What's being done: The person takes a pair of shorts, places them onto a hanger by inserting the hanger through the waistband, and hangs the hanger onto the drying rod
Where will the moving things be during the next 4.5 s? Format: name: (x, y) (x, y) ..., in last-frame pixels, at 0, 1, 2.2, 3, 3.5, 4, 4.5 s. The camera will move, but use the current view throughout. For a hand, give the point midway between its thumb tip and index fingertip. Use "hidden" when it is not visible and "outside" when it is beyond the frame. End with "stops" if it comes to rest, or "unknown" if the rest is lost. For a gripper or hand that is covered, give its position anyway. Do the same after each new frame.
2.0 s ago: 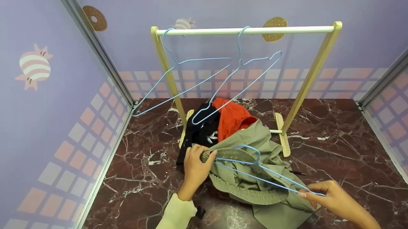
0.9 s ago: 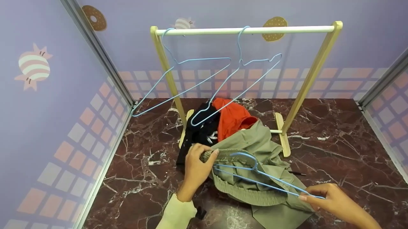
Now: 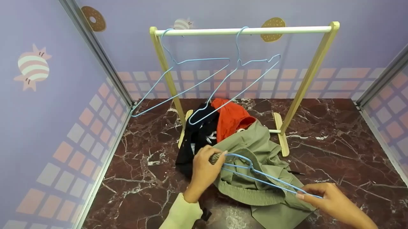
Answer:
blue wire hanger: (258, 174) (257, 173) (258, 175) (256, 170) (253, 169) stops
left hand: (223, 151) (245, 159) (249, 169) (237, 166) (237, 163) (234, 161) (233, 161)
right hand: (296, 191) (296, 189) (296, 187) (303, 178) (279, 187) (270, 192) (270, 192)

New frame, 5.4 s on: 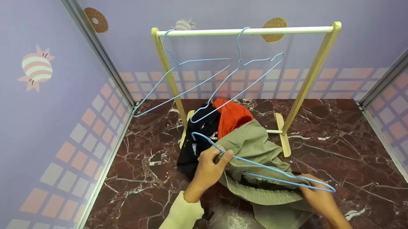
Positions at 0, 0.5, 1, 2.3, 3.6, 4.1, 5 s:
olive green shorts: (261, 174) (268, 176) (272, 177) (272, 177) (264, 180) stops
blue wire hanger: (244, 162) (243, 159) (243, 158) (246, 162) (252, 168) (251, 168) (247, 164)
left hand: (225, 155) (225, 154) (225, 152) (235, 157) (243, 165) (241, 164) (236, 160)
right hand: (295, 177) (311, 170) (322, 161) (322, 156) (286, 157) (273, 166) (285, 177)

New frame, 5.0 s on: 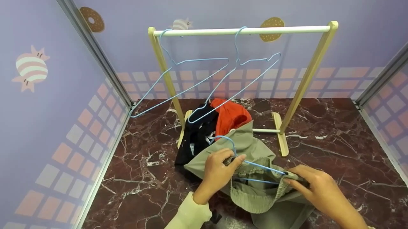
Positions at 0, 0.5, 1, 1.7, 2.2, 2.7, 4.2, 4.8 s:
olive green shorts: (260, 178) (261, 178) (264, 179) (268, 181) (266, 181) (267, 184) (273, 183) (283, 176)
blue wire hanger: (245, 164) (246, 163) (255, 160) (263, 155) (265, 157) (270, 166) (286, 161) (308, 143)
left hand: (234, 159) (235, 159) (225, 155) (213, 152) (207, 151) (201, 150) (204, 141) (217, 144)
right hand: (283, 176) (290, 175) (301, 169) (314, 167) (314, 171) (308, 174) (323, 187) (345, 183)

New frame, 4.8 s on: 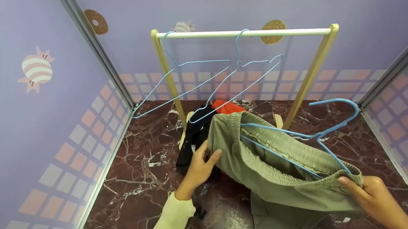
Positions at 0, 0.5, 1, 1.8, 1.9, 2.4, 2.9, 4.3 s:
olive green shorts: (284, 177) (293, 167) (298, 153) (299, 146) (298, 145) (292, 139) (289, 136) (285, 137)
blue wire hanger: (309, 145) (324, 126) (339, 108) (333, 89) (331, 87) (315, 79) (305, 74) (295, 75)
left hand: (218, 145) (231, 149) (233, 149) (227, 148) (227, 148) (229, 157) (235, 169) (234, 175)
right hand: (346, 185) (348, 178) (348, 172) (340, 151) (337, 147) (323, 134) (314, 125) (303, 122)

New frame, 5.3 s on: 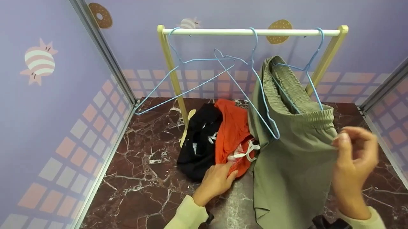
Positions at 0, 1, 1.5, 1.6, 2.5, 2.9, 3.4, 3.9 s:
orange shorts with white drawstring: (234, 140) (235, 142) (237, 143) (236, 144) (239, 145) (240, 145) (241, 147) (244, 149)
left hand: (233, 168) (236, 163) (243, 164) (245, 165) (255, 181) (258, 184) (257, 172) (239, 154)

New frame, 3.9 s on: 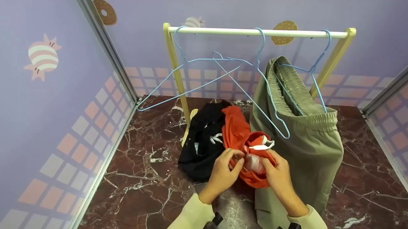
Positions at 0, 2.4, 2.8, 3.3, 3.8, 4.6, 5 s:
orange shorts with white drawstring: (247, 149) (252, 166) (253, 162) (253, 161) (251, 167) (249, 175) (248, 174)
left hand: (241, 155) (231, 151) (218, 146) (211, 144) (216, 145) (227, 152) (227, 152)
right hand: (257, 152) (276, 159) (282, 147) (290, 139) (279, 147) (271, 151) (273, 149)

